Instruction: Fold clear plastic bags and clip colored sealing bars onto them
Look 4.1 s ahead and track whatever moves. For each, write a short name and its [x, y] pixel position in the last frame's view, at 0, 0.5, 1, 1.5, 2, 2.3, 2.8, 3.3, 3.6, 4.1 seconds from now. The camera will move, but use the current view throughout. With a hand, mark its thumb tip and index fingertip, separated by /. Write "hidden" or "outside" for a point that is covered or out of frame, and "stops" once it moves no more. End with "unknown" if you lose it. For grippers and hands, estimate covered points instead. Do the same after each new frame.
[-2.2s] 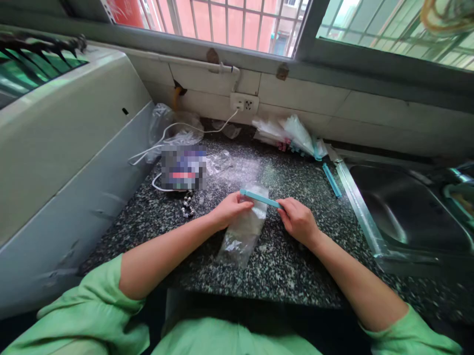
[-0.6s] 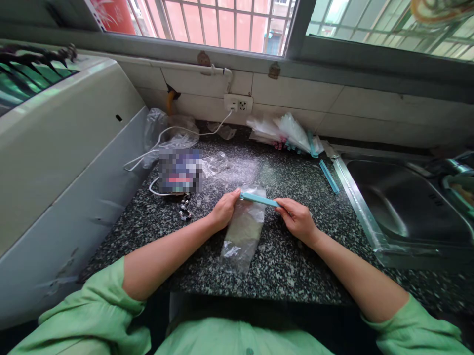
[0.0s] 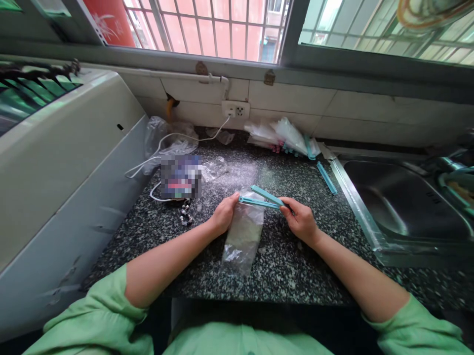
blue sealing clip: [263, 199] [288, 197] [291, 197] [290, 200] [288, 197] [284, 204] [283, 206] [279, 207] [277, 204] [268, 207]
left hand: [243, 193]/[243, 204] [235, 187]/[238, 197] [230, 184]/[235, 193] [236, 187]/[238, 199] [256, 207]/[247, 213] [258, 211]/[255, 211] [261, 213]/[259, 208] [254, 203]/[251, 207] stops
right hand: [282, 207]/[275, 201] [296, 200]/[290, 193] [300, 198]/[297, 194] [284, 202]/[285, 199] [281, 197]/[284, 197] [277, 205]/[280, 203] [276, 207]/[279, 205] [274, 209]/[277, 207] [279, 209]/[280, 202] [281, 211]/[274, 202]

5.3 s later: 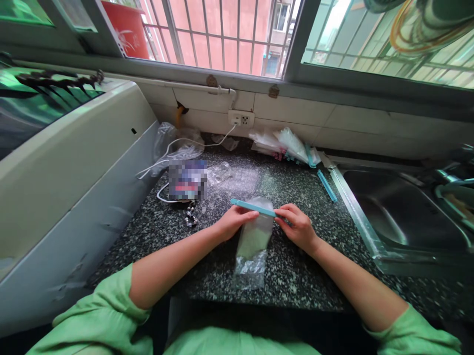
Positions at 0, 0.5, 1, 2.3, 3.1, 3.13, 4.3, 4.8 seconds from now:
blue sealing clip: [254, 208] [262, 206] [262, 209] [257, 202] [306, 146] [309, 146] [312, 160] [312, 160]
narrow folded clear plastic bag: [253, 243] [255, 237] [255, 243] [252, 230] [281, 148] [282, 146] [294, 145] [294, 145]
left hand: [261, 214]/[260, 213] [250, 197]/[243, 207] [253, 201]/[244, 210] [250, 201]/[250, 200] [263, 164]/[255, 153] [266, 165]/[259, 151] [238, 197]/[243, 192] [225, 200]/[227, 196]
right hand: [277, 217]/[272, 213] [278, 215]/[278, 206] [276, 217]/[278, 222] [275, 212]/[274, 204] [305, 162]/[306, 163] [305, 160]/[306, 162] [237, 164]/[237, 168] [210, 153]/[209, 153]

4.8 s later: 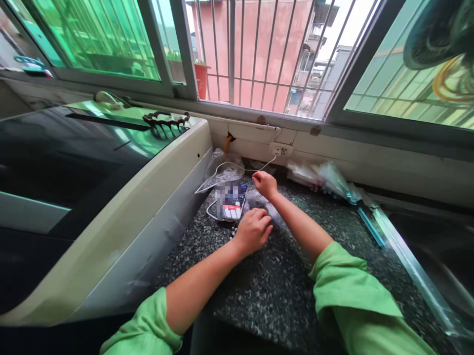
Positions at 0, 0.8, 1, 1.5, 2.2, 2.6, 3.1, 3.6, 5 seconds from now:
large crumpled translucent plastic bag: [224, 168] [220, 166] [218, 167] [230, 148] [250, 169] [266, 181] [331, 241] [328, 237] outside
left hand: [270, 226]/[270, 222] [235, 198]/[232, 183] [230, 196]/[226, 179] [228, 197]/[223, 182] [232, 180]/[236, 169] [217, 165]/[220, 172] [263, 195]/[262, 190] [279, 228]/[279, 232] [320, 310]/[324, 289]
right hand: [254, 178]/[252, 178] [230, 179]/[227, 174] [224, 178]/[223, 181] [257, 143]/[254, 145] [285, 169]/[280, 171] [308, 189]/[301, 193] [386, 242]/[379, 234] [372, 242]/[366, 239] [419, 333]/[407, 323]

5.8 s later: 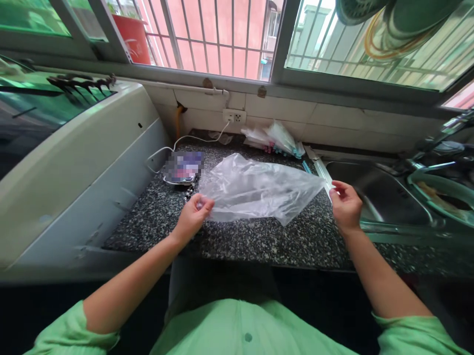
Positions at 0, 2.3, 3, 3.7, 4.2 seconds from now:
large crumpled translucent plastic bag: [258, 189] hidden [165, 132] stops
thin clear plastic bag: hidden [280, 184] [253, 180] [246, 179] [254, 199]
right hand: [331, 190]/[331, 187] [275, 185]/[268, 189] [266, 183]/[268, 188] [274, 183]/[273, 185] [269, 174]/[272, 178]

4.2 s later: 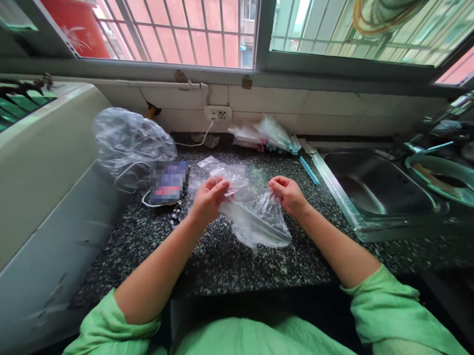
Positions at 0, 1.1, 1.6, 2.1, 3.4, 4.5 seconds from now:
thin clear plastic bag: [254, 216] [263, 197] [256, 186] [257, 184] [261, 210] [257, 215]
left hand: [231, 183]/[225, 186] [245, 203]/[241, 204] [217, 182]/[212, 184] [218, 178]/[215, 183] [235, 213]/[232, 210] [229, 224]/[225, 200]
right hand: [269, 182]/[271, 185] [278, 160]/[280, 165] [287, 160]/[289, 165] [287, 169]/[288, 168] [291, 178]/[294, 183] [283, 175]/[281, 176]

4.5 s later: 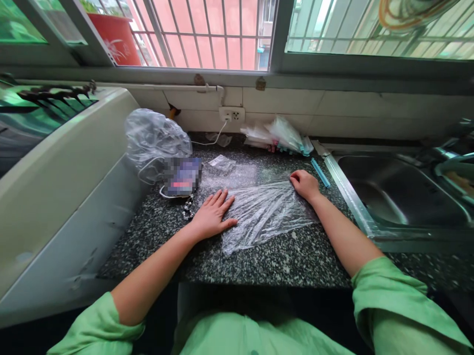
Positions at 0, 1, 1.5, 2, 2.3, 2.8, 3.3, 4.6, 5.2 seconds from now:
thin clear plastic bag: [263, 214] [252, 222] [241, 221] [239, 212] [237, 213] [248, 199] [248, 195] [266, 222] [255, 215]
left hand: [236, 220]/[234, 197] [243, 194]/[241, 195] [230, 185]/[226, 182] [223, 178]/[222, 177] [221, 178]/[221, 176] [215, 186]/[219, 184] [263, 230]/[265, 229] [250, 213]/[256, 213] [240, 201]/[240, 190]
right hand: [292, 177]/[290, 177] [274, 235]/[276, 236] [281, 205]/[280, 209] [277, 196]/[273, 192] [270, 203]/[271, 195] [289, 192]/[285, 192] [286, 208]/[278, 199] [287, 209]/[280, 207] [277, 198]/[277, 196]

